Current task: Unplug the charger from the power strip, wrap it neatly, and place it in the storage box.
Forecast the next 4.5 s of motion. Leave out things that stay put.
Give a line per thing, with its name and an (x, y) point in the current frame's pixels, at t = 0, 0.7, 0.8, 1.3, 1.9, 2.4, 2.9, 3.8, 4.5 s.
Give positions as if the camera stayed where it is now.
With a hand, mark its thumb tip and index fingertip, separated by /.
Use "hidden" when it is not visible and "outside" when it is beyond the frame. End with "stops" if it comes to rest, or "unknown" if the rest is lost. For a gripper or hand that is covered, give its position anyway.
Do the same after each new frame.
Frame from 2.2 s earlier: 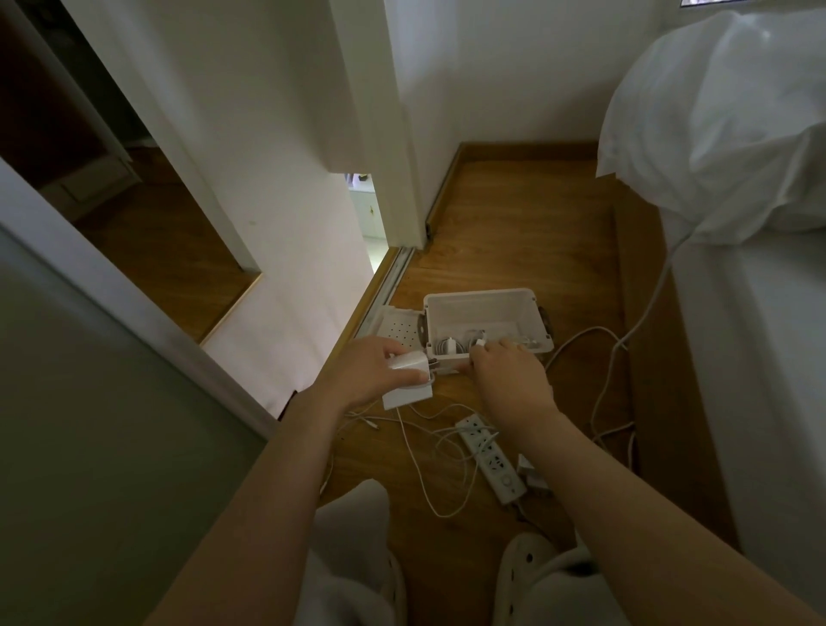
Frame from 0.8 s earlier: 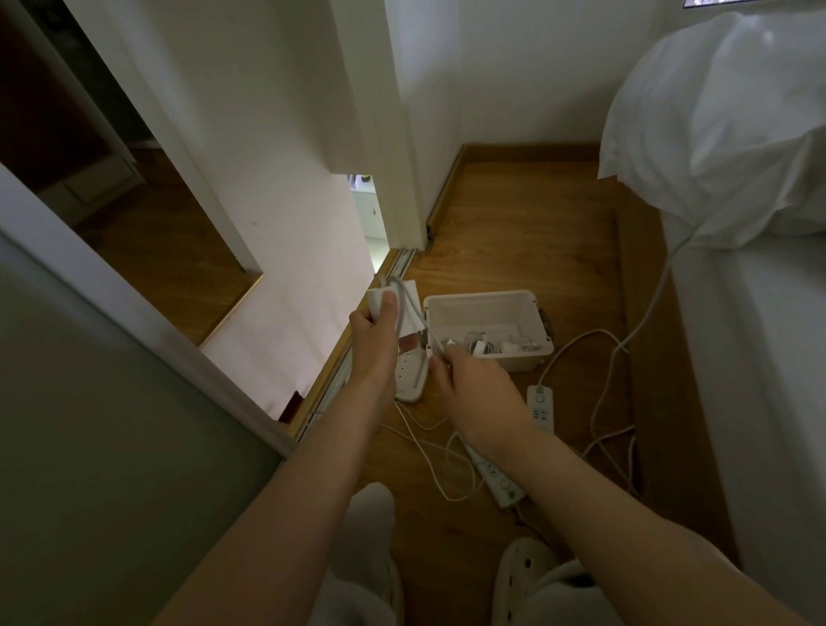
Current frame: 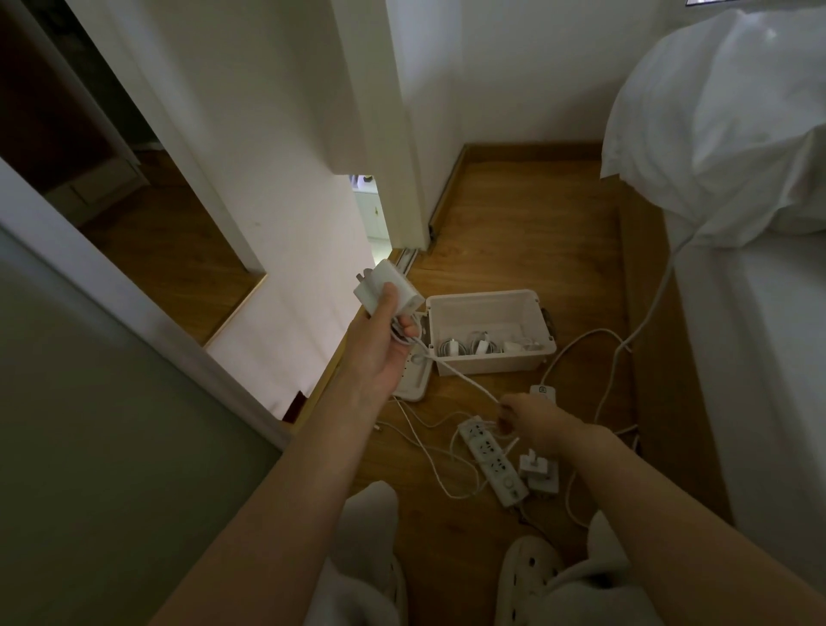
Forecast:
large white charger with cable: (388, 292) (367, 297) (374, 300) (383, 291) (394, 293) (417, 301) (415, 372) (394, 330) (410, 306)
left hand: (393, 287)/(401, 291) (368, 293)/(383, 299) (376, 295)/(386, 296) (385, 286)/(396, 287) (376, 289)/(399, 296) (401, 291)/(419, 300) (425, 339)/(432, 352) (404, 320)/(384, 312) (398, 291)/(424, 297)
right hand: (505, 419)/(493, 427) (498, 365)/(490, 373) (499, 402)/(487, 404) (419, 376)/(407, 391) (479, 361)/(474, 355) (429, 370)/(429, 379) (472, 373)/(485, 395) (418, 366)/(411, 381) (429, 381)/(442, 412)

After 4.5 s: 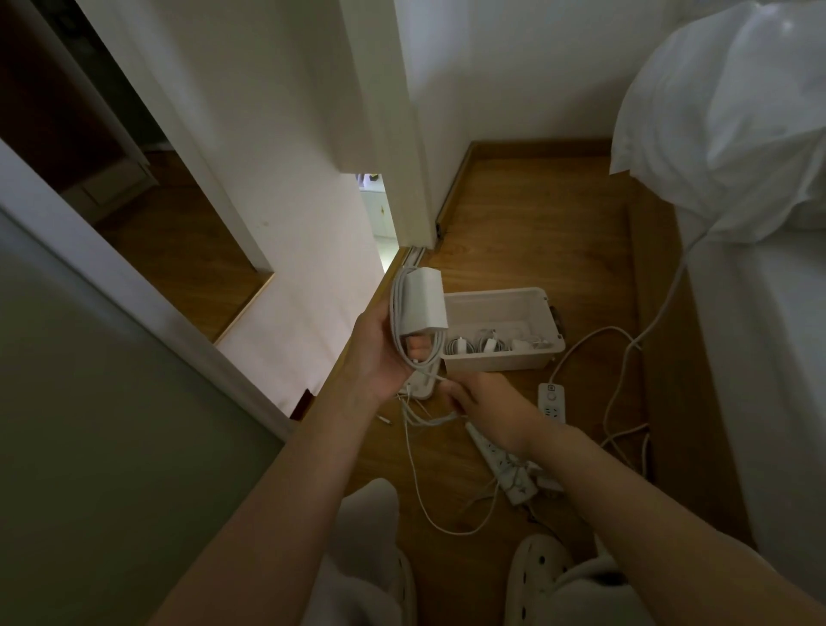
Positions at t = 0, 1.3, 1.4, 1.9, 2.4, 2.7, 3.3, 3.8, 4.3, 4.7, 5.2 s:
large white charger with cable: (421, 303) (444, 364) (436, 355) (420, 327) (429, 309) (402, 303) (405, 298) (441, 312) (440, 325) (441, 328) (414, 305)
left hand: (409, 289)/(435, 294) (458, 362)/(444, 339) (447, 355)/(432, 333) (416, 313)/(403, 318) (433, 294)/(438, 305) (404, 296)/(411, 302) (407, 291)/(416, 297) (438, 307)/(449, 313) (438, 321)/(447, 327) (442, 324)/(445, 329) (419, 301)/(422, 297)
right hand: (440, 378)/(453, 409) (486, 363)/(490, 371) (486, 362)/(490, 377) (438, 361)/(441, 377) (433, 366)/(430, 390) (450, 348)/(438, 364) (442, 369)/(437, 345) (478, 369)/(465, 359) (472, 372)/(454, 381) (474, 415)/(450, 376) (438, 371)/(437, 413)

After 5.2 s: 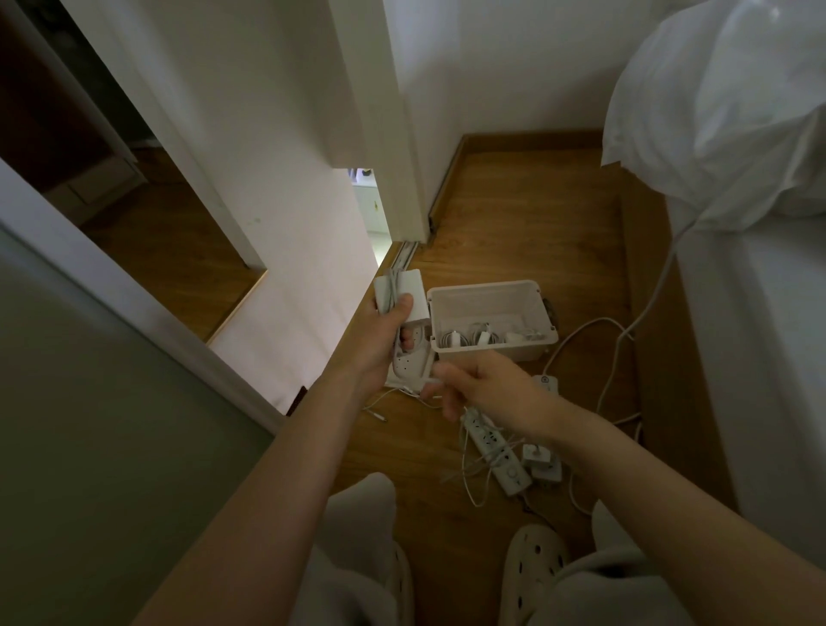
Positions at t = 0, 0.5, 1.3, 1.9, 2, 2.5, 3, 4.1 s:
large white charger with cable: (404, 298) (442, 353) (405, 330) (426, 309) (427, 312) (434, 376) (410, 338) (410, 313)
left hand: (409, 294)/(412, 290) (448, 343)/(462, 343) (429, 332)/(413, 314) (411, 302)/(432, 304) (415, 298)/(437, 302) (448, 336)/(452, 353) (429, 338)/(413, 317) (396, 278)/(428, 292)
right hand: (428, 363)/(428, 405) (465, 376)/(474, 381) (446, 369)/(435, 373) (429, 399)/(417, 395) (440, 409)/(426, 412) (465, 361)/(479, 378) (474, 325)/(480, 330) (453, 386)/(433, 378)

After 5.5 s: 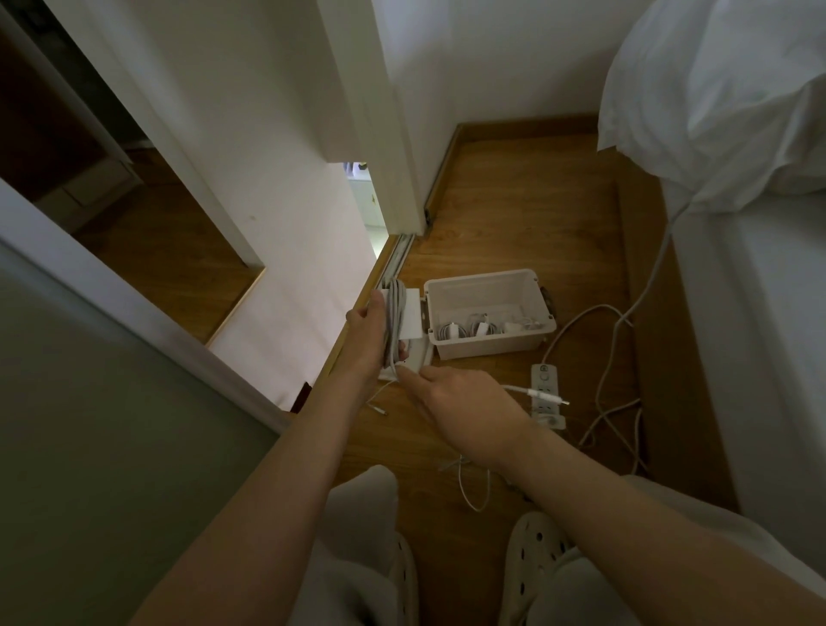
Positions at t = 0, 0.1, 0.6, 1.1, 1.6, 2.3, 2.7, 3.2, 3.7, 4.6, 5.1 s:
large white charger with cable: (403, 315) (404, 309) (421, 300) (427, 310) (439, 317) (415, 308) (420, 311) (430, 324) (421, 323) (444, 325) (440, 329)
left hand: (378, 288)/(390, 303) (378, 280)/(407, 290) (402, 271)/(429, 281) (410, 278)/(438, 297) (429, 289)/(453, 305) (406, 281)/(444, 300) (413, 283)/(450, 307) (427, 294)/(463, 323) (420, 295)/(459, 321) (435, 300)/(469, 322) (430, 305)/(452, 334)
right hand: (411, 388)/(384, 349) (423, 391)/(387, 347) (454, 361)/(454, 374) (477, 320)/(478, 327) (494, 312)/(473, 314) (471, 332)/(459, 329) (469, 337)/(456, 327) (456, 346)/(441, 341) (453, 344)/(443, 339) (461, 317)/(465, 303) (459, 322)/(453, 323)

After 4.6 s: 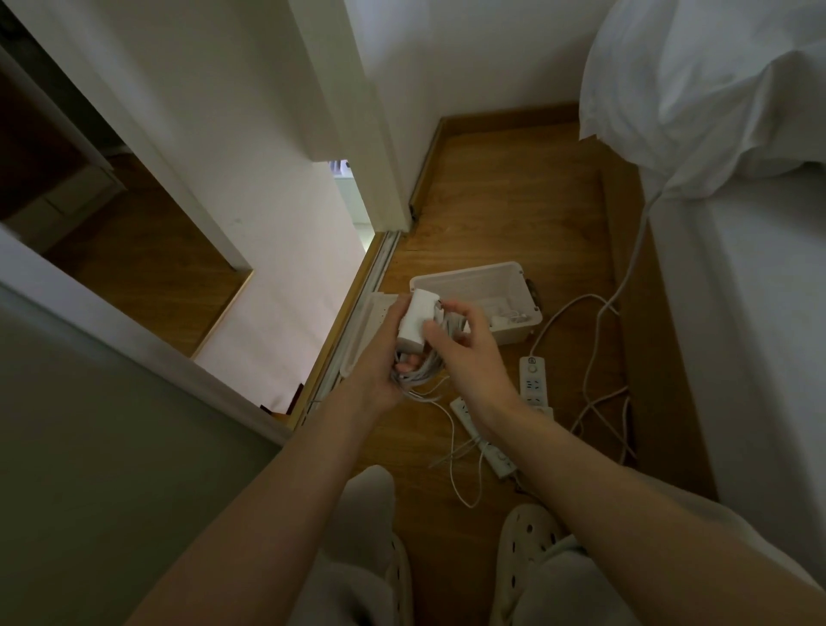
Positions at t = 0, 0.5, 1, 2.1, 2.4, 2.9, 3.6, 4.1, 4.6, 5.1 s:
large white charger with cable: (418, 323) (413, 327) (393, 310) (420, 324) (437, 321) (473, 304) (445, 330) (448, 335) (439, 335) (457, 338)
left hand: (410, 298)/(444, 319) (406, 303)/(430, 331) (383, 289)/(418, 304) (413, 298)/(449, 320) (419, 293)/(457, 310) (449, 301)/(475, 305) (461, 334)/(434, 310) (463, 337)/(438, 315) (453, 336)/(431, 319) (470, 333)/(447, 317)
right hand: (433, 314)/(437, 300) (428, 320)/(420, 322) (490, 313)/(482, 318) (443, 339)/(430, 331) (444, 325)/(453, 308) (506, 283)/(493, 288) (466, 335)/(466, 347) (478, 340)/(476, 338) (463, 351)/(465, 364) (499, 319)/(488, 328)

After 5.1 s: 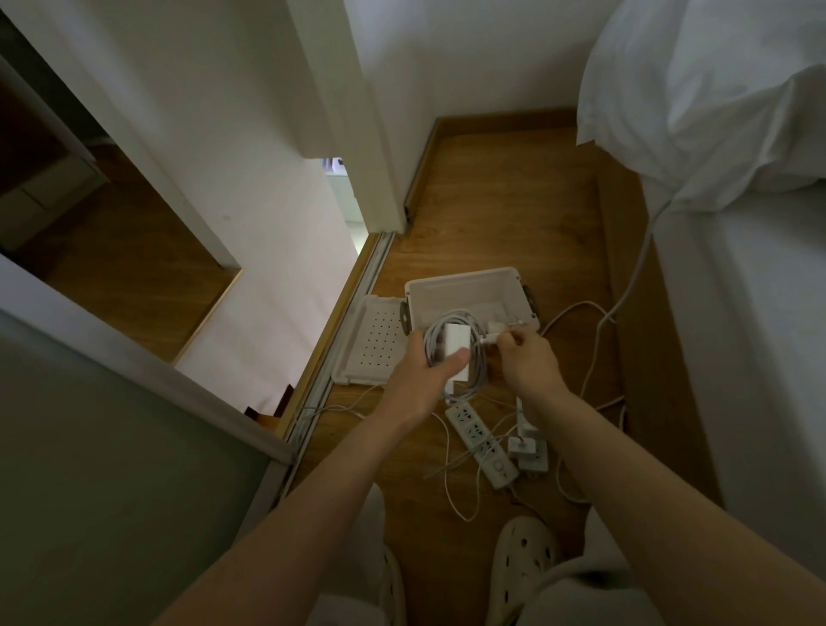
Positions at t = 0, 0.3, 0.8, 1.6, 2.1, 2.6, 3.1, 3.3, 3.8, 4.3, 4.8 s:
large white charger with cable: (456, 348) (447, 334) (451, 356) (458, 314) (442, 326) stops
small white charger with cable: (521, 445) (521, 445) (521, 445) (521, 445) (521, 445) (521, 445) (521, 445) (521, 445) (522, 421) (523, 420) (532, 391)
left hand: (473, 347)/(448, 329) (455, 338)/(434, 319) (462, 377)/(432, 326) (419, 356)/(432, 342) (416, 365)/(430, 353) (414, 376)/(425, 358) (484, 432)/(487, 417) (485, 428)/(489, 416) (530, 443)/(541, 404) stops
right hand: (503, 332)/(490, 341) (446, 320)/(446, 324) (433, 365)/(430, 346) (451, 326)/(447, 296) (454, 327)/(441, 306) (449, 322)/(445, 319) (515, 416)/(526, 414) (521, 420)/(531, 412) (524, 430)/(526, 415) (532, 427)/(527, 421) (534, 400)/(538, 392)

